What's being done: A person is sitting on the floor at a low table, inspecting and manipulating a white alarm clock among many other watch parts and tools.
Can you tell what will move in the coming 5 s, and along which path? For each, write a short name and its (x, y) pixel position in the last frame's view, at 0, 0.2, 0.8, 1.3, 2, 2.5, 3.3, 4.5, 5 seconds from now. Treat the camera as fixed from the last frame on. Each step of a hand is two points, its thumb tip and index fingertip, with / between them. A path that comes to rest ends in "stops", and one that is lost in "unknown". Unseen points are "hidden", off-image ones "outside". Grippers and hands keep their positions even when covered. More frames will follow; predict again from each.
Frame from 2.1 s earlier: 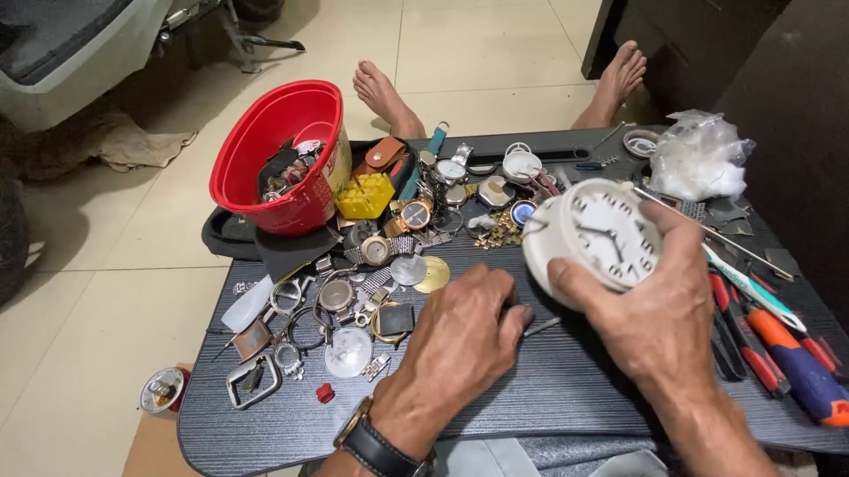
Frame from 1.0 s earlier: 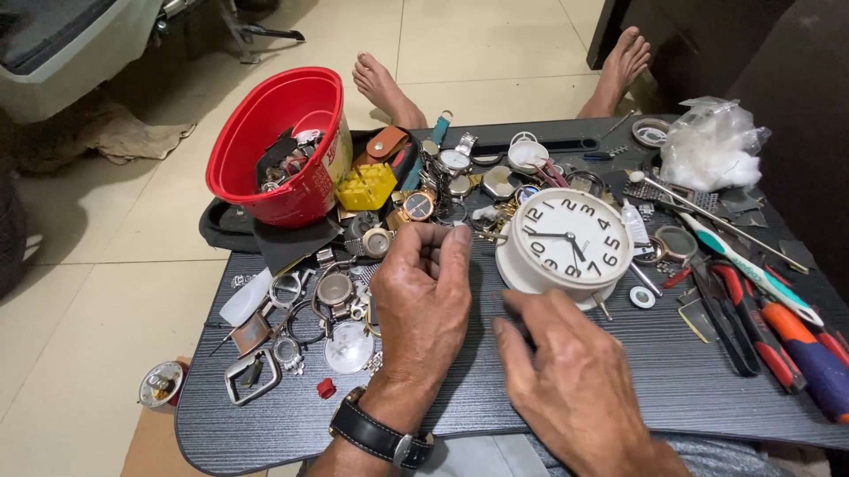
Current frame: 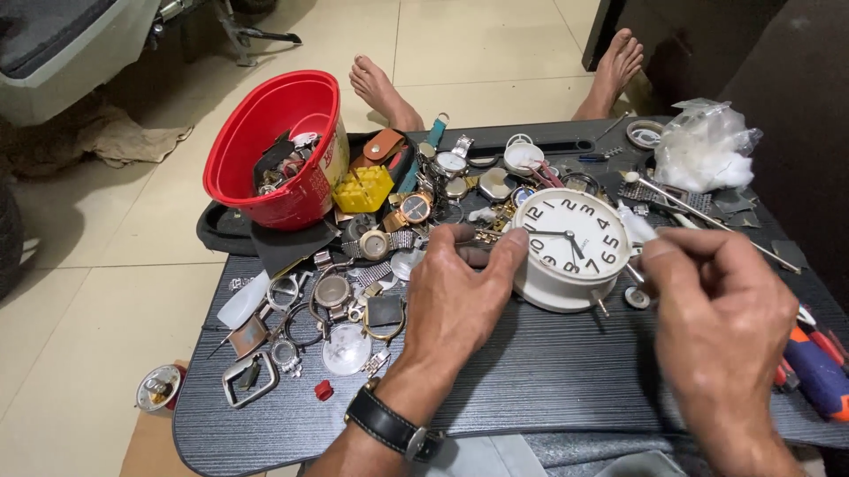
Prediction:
white alarm clock: (568, 246) (572, 244) (551, 257) (521, 229) (522, 224) (523, 230) (525, 231) (528, 235) (532, 242)
small yellow-backed sandpaper piece: hidden hidden hidden hidden hidden hidden hidden (621, 179) (618, 234)
small white cotton wad: (634, 220) (642, 205) (640, 175) (547, 112) (566, 122) stops
left hand: (518, 239)/(465, 231) (532, 235)/(477, 233) (544, 251)/(495, 235) (509, 229)/(471, 220) (520, 225)/(480, 213) (525, 232)/(479, 216) (526, 233)/(477, 220) (529, 235)/(478, 223) (524, 237)/(467, 206)
right hand: (658, 255)/(663, 245) (651, 228)/(657, 223) (651, 196)/(663, 188) (625, 118)/(626, 101) (619, 226)/(659, 213) (652, 199)/(636, 183) (693, 305)/(672, 282) (642, 182)/(643, 182) (632, 242)/(655, 228)

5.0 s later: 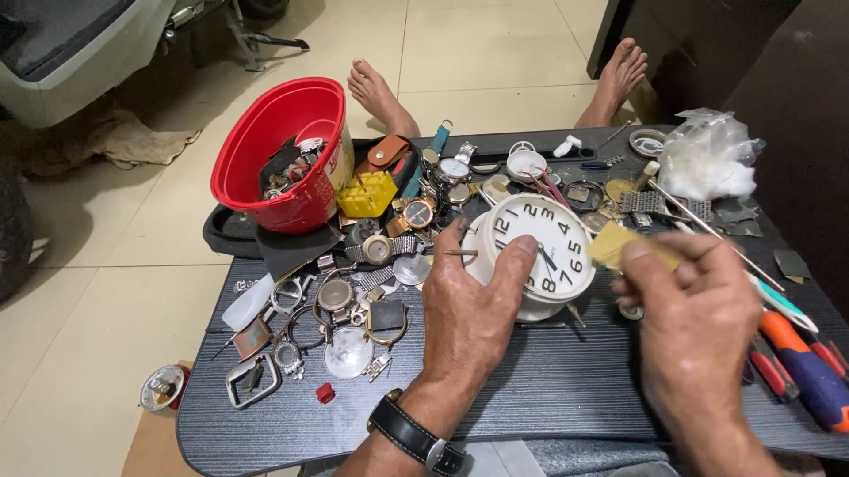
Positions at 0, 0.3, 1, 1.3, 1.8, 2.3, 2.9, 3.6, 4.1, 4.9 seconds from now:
small yellow-backed sandpaper piece: (618, 246) (604, 272) (625, 267) (630, 261) (627, 261) (605, 270) (601, 269) (592, 284) (596, 284) (591, 292)
left hand: (525, 249)/(469, 217) (524, 246)/(466, 217) (519, 241)/(457, 221) (517, 246)/(456, 224) (524, 245)/(465, 229) (594, 267)/(565, 238) (579, 266)/(575, 254) (556, 265)/(570, 246) (563, 275)/(564, 244) (564, 279)/(556, 225)
right hand: (633, 255)/(655, 241) (605, 281)/(622, 239) (630, 270)/(631, 252) (632, 266)/(636, 245) (631, 265)/(628, 247) (614, 268)/(593, 253) (611, 284)/(591, 260) (616, 292)/(589, 268) (634, 263)/(589, 255) (602, 280)/(596, 251)

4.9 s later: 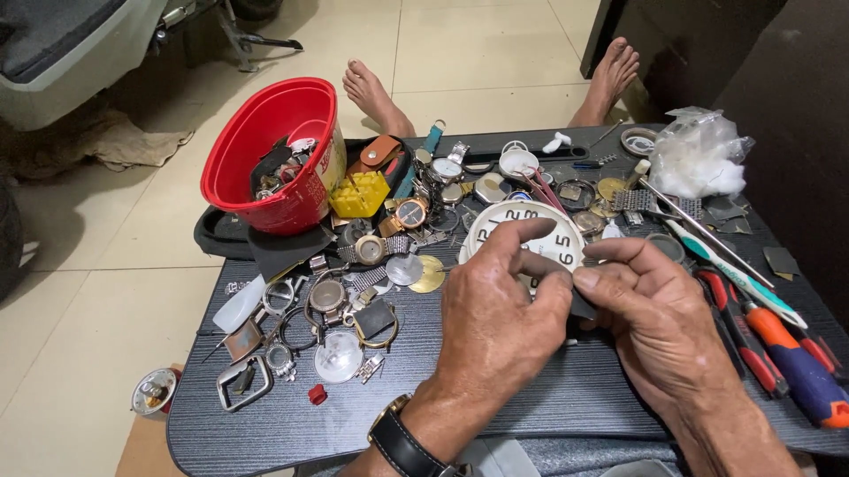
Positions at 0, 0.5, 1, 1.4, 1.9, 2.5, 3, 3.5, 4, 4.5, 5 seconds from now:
white alarm clock: (524, 256) (524, 255) (524, 254) (529, 254) (535, 261) (507, 242) (502, 255) (519, 266) (532, 282) stops
small yellow-backed sandpaper piece: (581, 291) (609, 262) (588, 265) (585, 269) (615, 263) (640, 301) (568, 318) (608, 266) (588, 265) (587, 273) (593, 272)
left hand: (554, 279)/(546, 224) (530, 250)/(497, 214) (531, 268)/(467, 222) (518, 274)/(477, 220) (531, 266)/(463, 221) (490, 250)/(416, 222) (452, 240)/(426, 232) (474, 230)/(464, 234) (494, 241)/(496, 251) (496, 244)/(494, 246) (500, 246)/(495, 245)
right hand: (592, 279)/(587, 250) (618, 265)/(615, 256) (599, 258)/(591, 236) (594, 267)/(589, 240) (638, 255)/(619, 236) (658, 283)/(635, 269) (575, 299)/(565, 307) (619, 253)/(611, 231) (594, 260)/(591, 241) (594, 268)/(592, 258) (598, 269)/(596, 258)

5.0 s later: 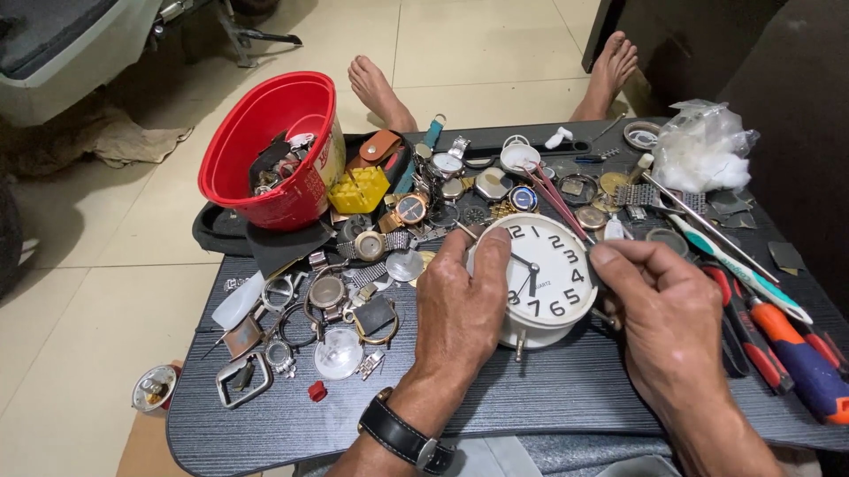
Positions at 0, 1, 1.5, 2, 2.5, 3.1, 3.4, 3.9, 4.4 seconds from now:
small yellow-backed sandpaper piece: (593, 265) (589, 249) (584, 251) (588, 255) (581, 249) (586, 259) (578, 287) (581, 273) (577, 284)
left hand: (499, 239)/(494, 238) (503, 240)/(492, 236) (505, 240)/(494, 240) (506, 245)/(502, 249) (508, 242)/(502, 249) (503, 242)/(498, 249) (494, 239)/(473, 229) (500, 245)/(476, 230) (491, 239)/(433, 203)
right hand: (598, 262)/(595, 251) (594, 244)/(594, 235) (589, 246)/(587, 237) (592, 249)/(589, 243) (590, 242)/(598, 230) (594, 254)/(597, 251) (586, 284)/(591, 279) (588, 268)/(586, 266) (583, 280)/(584, 281)

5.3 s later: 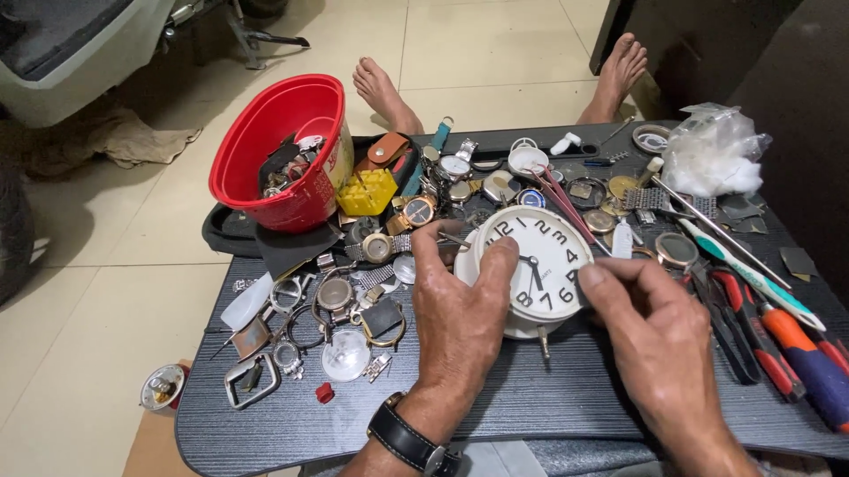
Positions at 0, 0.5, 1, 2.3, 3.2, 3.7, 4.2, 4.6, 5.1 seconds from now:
small yellow-backed sandpaper piece: (582, 286) (583, 290) (582, 274) (577, 239) (586, 267) (591, 270) (597, 265) (592, 265) (591, 283)
left hand: (507, 249)/(459, 222) (509, 251)/(465, 232) (509, 252)/(464, 232) (511, 251)/(471, 242) (515, 251)/(450, 215) (517, 249)/(465, 221) (518, 256)/(465, 223) stops
right hand: (589, 282)/(591, 279) (590, 287)/(594, 279) (590, 272)/(589, 268) (582, 233)/(593, 225) (599, 263)/(596, 260) (601, 265)/(599, 258) (605, 262)/(608, 261) (601, 259)/(608, 258) (599, 276)/(601, 274)

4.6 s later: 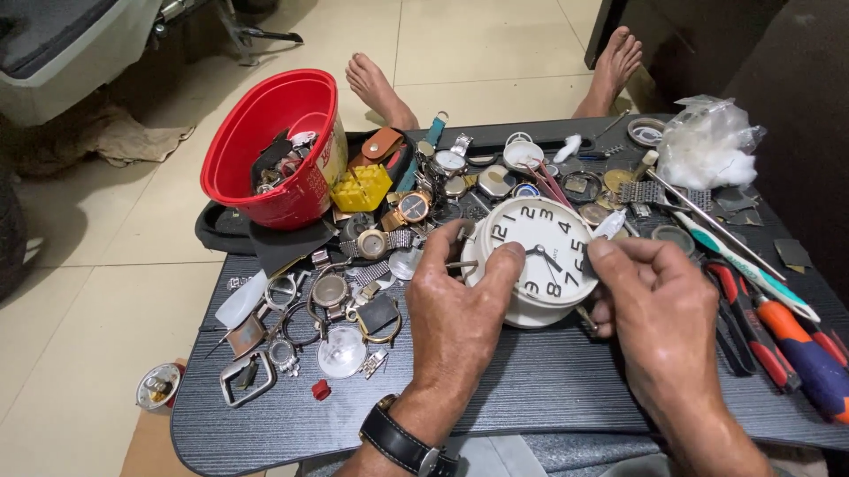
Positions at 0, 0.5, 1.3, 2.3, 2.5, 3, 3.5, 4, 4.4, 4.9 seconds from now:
small yellow-backed sandpaper piece: (590, 260) (589, 278) (601, 240) (578, 289) (578, 296) (585, 290) (593, 232) (582, 280) (590, 235) (591, 252)
right hand: (599, 254)/(606, 253) (597, 271)/(599, 269) (607, 235)/(612, 236) (585, 285)/(609, 271) (587, 291)/(606, 275) (590, 283)/(609, 273) (601, 225)/(607, 231) (589, 273)/(602, 264) (602, 227)/(610, 229) (601, 242)/(601, 248)

